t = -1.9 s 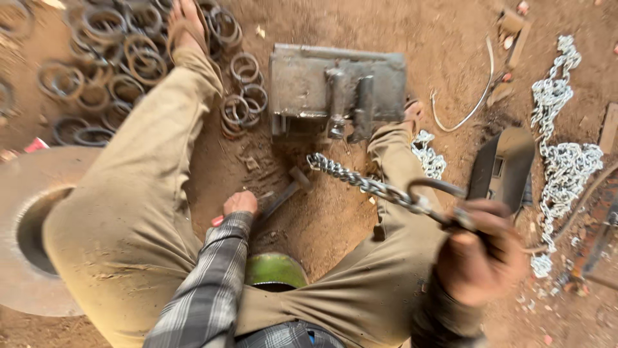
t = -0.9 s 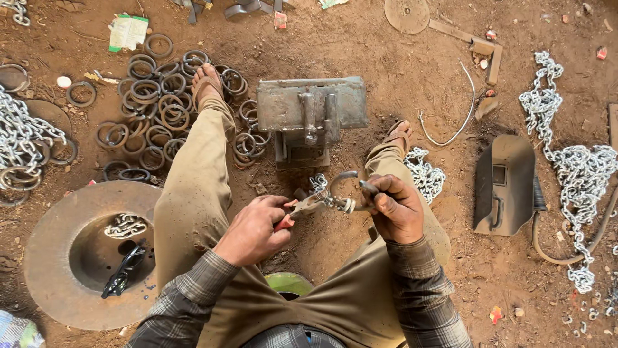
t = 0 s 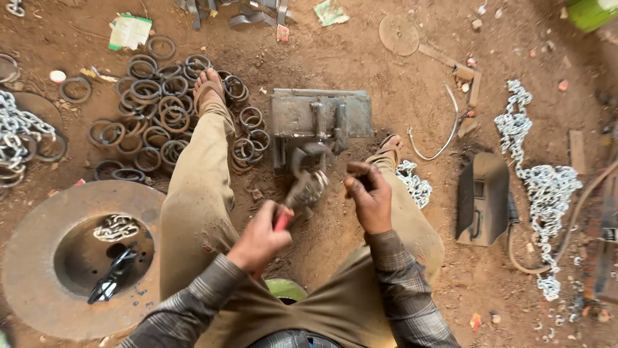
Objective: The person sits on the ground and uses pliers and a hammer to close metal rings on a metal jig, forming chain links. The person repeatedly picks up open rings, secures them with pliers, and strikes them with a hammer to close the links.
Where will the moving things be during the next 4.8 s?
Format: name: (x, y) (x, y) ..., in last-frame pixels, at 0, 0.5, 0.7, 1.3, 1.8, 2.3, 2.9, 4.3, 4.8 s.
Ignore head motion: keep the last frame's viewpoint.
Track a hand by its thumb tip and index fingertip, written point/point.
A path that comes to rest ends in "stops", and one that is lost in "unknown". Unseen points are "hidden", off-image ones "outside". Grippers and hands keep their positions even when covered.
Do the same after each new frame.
red-handled pliers: (290, 209) (283, 205) (287, 217) (296, 197) (287, 196) (287, 202) (298, 187) (303, 187) (303, 194)
metal hammer: hidden (302, 214) (302, 214) (301, 213) (300, 213) (303, 218) (307, 226) (309, 237) hidden
metal ring with silver chain: (311, 169) (302, 160) (303, 174) (319, 158) (310, 158) (314, 163) (318, 146) (322, 146) (326, 152)
left hand: (282, 239)/(279, 219) (278, 232)/(274, 214) (277, 242)/(276, 215) (285, 217)/(283, 200) (282, 217)/(277, 199) (284, 223)/(280, 200) (294, 211)/(289, 197) (301, 206)/(297, 192) (303, 207)/(293, 191)
right hand: (348, 183)/(348, 173) (275, 244)/(279, 241) (269, 235)/(270, 235) (273, 229)/(276, 233) (273, 223)/(269, 232) (256, 227)/(254, 232) (295, 228)/(295, 227) (298, 248)/(308, 240) (344, 197)/(347, 191)

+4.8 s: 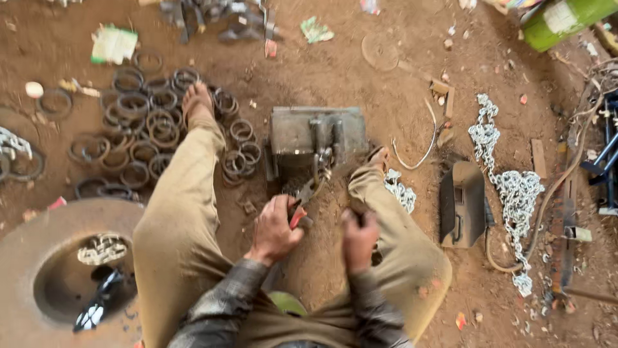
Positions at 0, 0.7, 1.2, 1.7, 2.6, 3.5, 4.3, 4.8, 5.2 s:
red-handled pliers: (300, 207) (304, 226) (285, 228) (291, 233) (288, 233) (300, 199) (304, 199) (315, 205) (313, 197)
metal hammer: hidden hidden (278, 271) (278, 271) (278, 271) hidden (301, 273) (380, 230) (371, 181)
metal ring with silver chain: (322, 165) (336, 194) (337, 206) (326, 215) (329, 213) (316, 158) (314, 159) (317, 154) (318, 152)
left hand: (300, 220)/(290, 204) (309, 241)/(295, 249) (269, 257)/(265, 255) (276, 255)/(272, 251) (275, 253)/(273, 239) (309, 224)/(299, 206) (315, 220)/(305, 209) (323, 210)/(316, 202) (321, 210)/(293, 193)
right hand: (340, 208)/(342, 202) (335, 204)/(338, 203) (359, 214)/(353, 208) (356, 209)/(346, 205) (353, 203)/(345, 200) (277, 233)/(281, 221) (297, 225)/(296, 225) (378, 251)/(375, 247) (377, 218)/(367, 204)

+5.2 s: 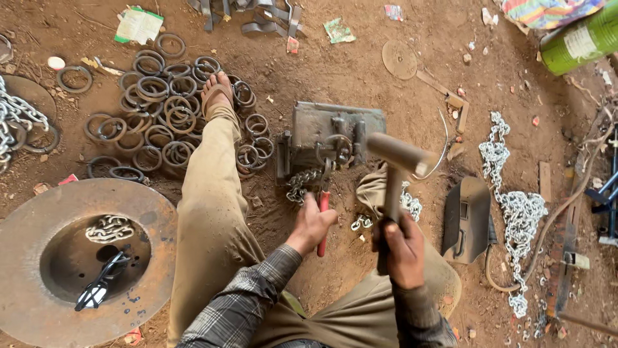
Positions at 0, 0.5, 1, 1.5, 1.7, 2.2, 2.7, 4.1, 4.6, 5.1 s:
red-handled pliers: (324, 198) (327, 198) (326, 202) (330, 198) (328, 195) (325, 198) (327, 195) (287, 193) (302, 165) (306, 166)
metal hammer: (393, 189) (507, 165) (373, 171) (352, 181) (459, 129) (369, 166) (350, 173) (411, 200) (419, 204) (447, 200)
metal ring with silver chain: (334, 154) (337, 151) (334, 160) (332, 160) (339, 150) (337, 150) (331, 160) (322, 170) (338, 160) (339, 157)
left hand: (332, 212)/(304, 192) (336, 212)/(312, 193) (336, 200)/(312, 179) (340, 207)/(320, 190) (337, 211)/(327, 196) (334, 209)/(317, 190) (334, 206)/(315, 187) (281, 206)/(274, 187) (297, 175)/(282, 159) (306, 177)/(284, 158)
right hand: (391, 225)/(381, 210) (454, 204)/(443, 193) (387, 191)/(383, 201) (372, 191)/(371, 202) (445, 191)/(437, 205) (393, 204)/(385, 212) (371, 189)/(363, 200) (404, 216)/(381, 221) (398, 218)/(377, 224) (417, 235)/(400, 228)

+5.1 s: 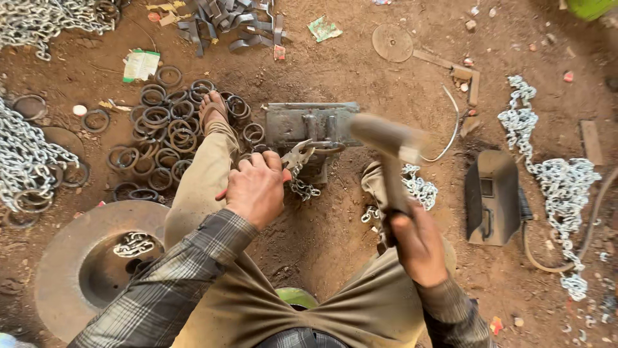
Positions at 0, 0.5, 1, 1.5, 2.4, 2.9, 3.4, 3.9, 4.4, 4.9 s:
metal hammer: (392, 174) (526, 212) (387, 175) (365, 170) (418, 167) (417, 155) (431, 171) (328, 230) (320, 233) (298, 241)
left hand: (287, 174)/(264, 159) (287, 175)/(268, 155) (278, 181)/(269, 166) (278, 184)/(271, 165) (291, 172)/(280, 162) (286, 174)/(278, 163) (291, 171)/(283, 162) (282, 188)/(276, 171) (280, 193)/(275, 175) (284, 174)/(270, 168)
right hand: (398, 216)/(386, 212) (437, 223)/(435, 204) (401, 218)/(384, 217) (384, 212)/(373, 213) (435, 215)/(412, 222) (432, 206)/(421, 209) (427, 208)/(411, 219) (326, 246)/(327, 248) (318, 251)/(325, 243) (362, 196)/(365, 186)

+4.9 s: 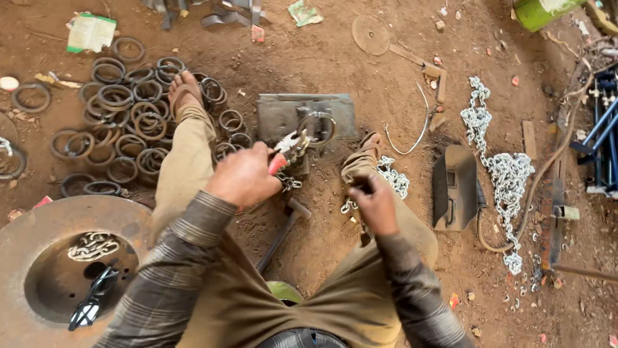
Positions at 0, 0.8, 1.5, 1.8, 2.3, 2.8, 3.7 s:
red-handled pliers: (279, 159) (261, 175) (261, 213) (244, 200) stops
metal ring with silver chain: (315, 131) (304, 143) (311, 188) (311, 195) (290, 202) (169, 170) outside
left hand: (278, 168)/(262, 161) (264, 192)/(254, 178) (261, 217)/(258, 210) (307, 215)/(312, 195) (299, 230)/(288, 224) (330, 239)/(303, 203) (148, 47)/(145, 51)
right hand: (351, 189)/(352, 179) (334, 181)/(336, 172) (324, 192)/(317, 182) (318, 211)/(315, 200) (347, 194)/(346, 188) (352, 188)/(351, 184) (319, 193)/(320, 186)

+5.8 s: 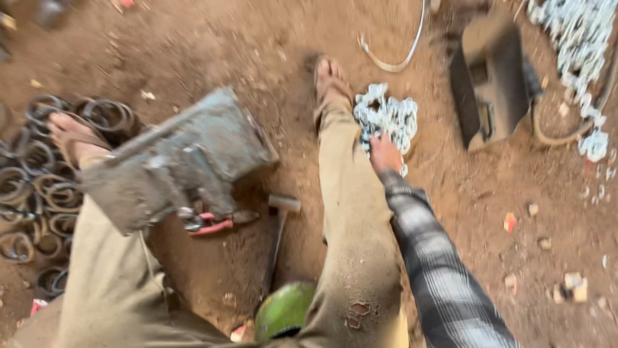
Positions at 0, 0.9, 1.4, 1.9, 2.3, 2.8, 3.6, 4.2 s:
red-handled pliers: (220, 222) (220, 222) (220, 222) (220, 222) (220, 222) (220, 222) (230, 238) hidden
short silver chain: (386, 130) (484, 209) (337, 195) stops
open dark metal ring: hidden hidden hidden hidden (235, 246) (204, 275) (201, 257) (261, 272)
right hand: (362, 133)/(362, 124) (554, 206)/(556, 203) (440, 218)/(441, 208) (268, 303)/(260, 282) (198, 277)/(202, 239) (187, 258)/(183, 250) (183, 233)/(180, 226) (270, 266)/(261, 249)

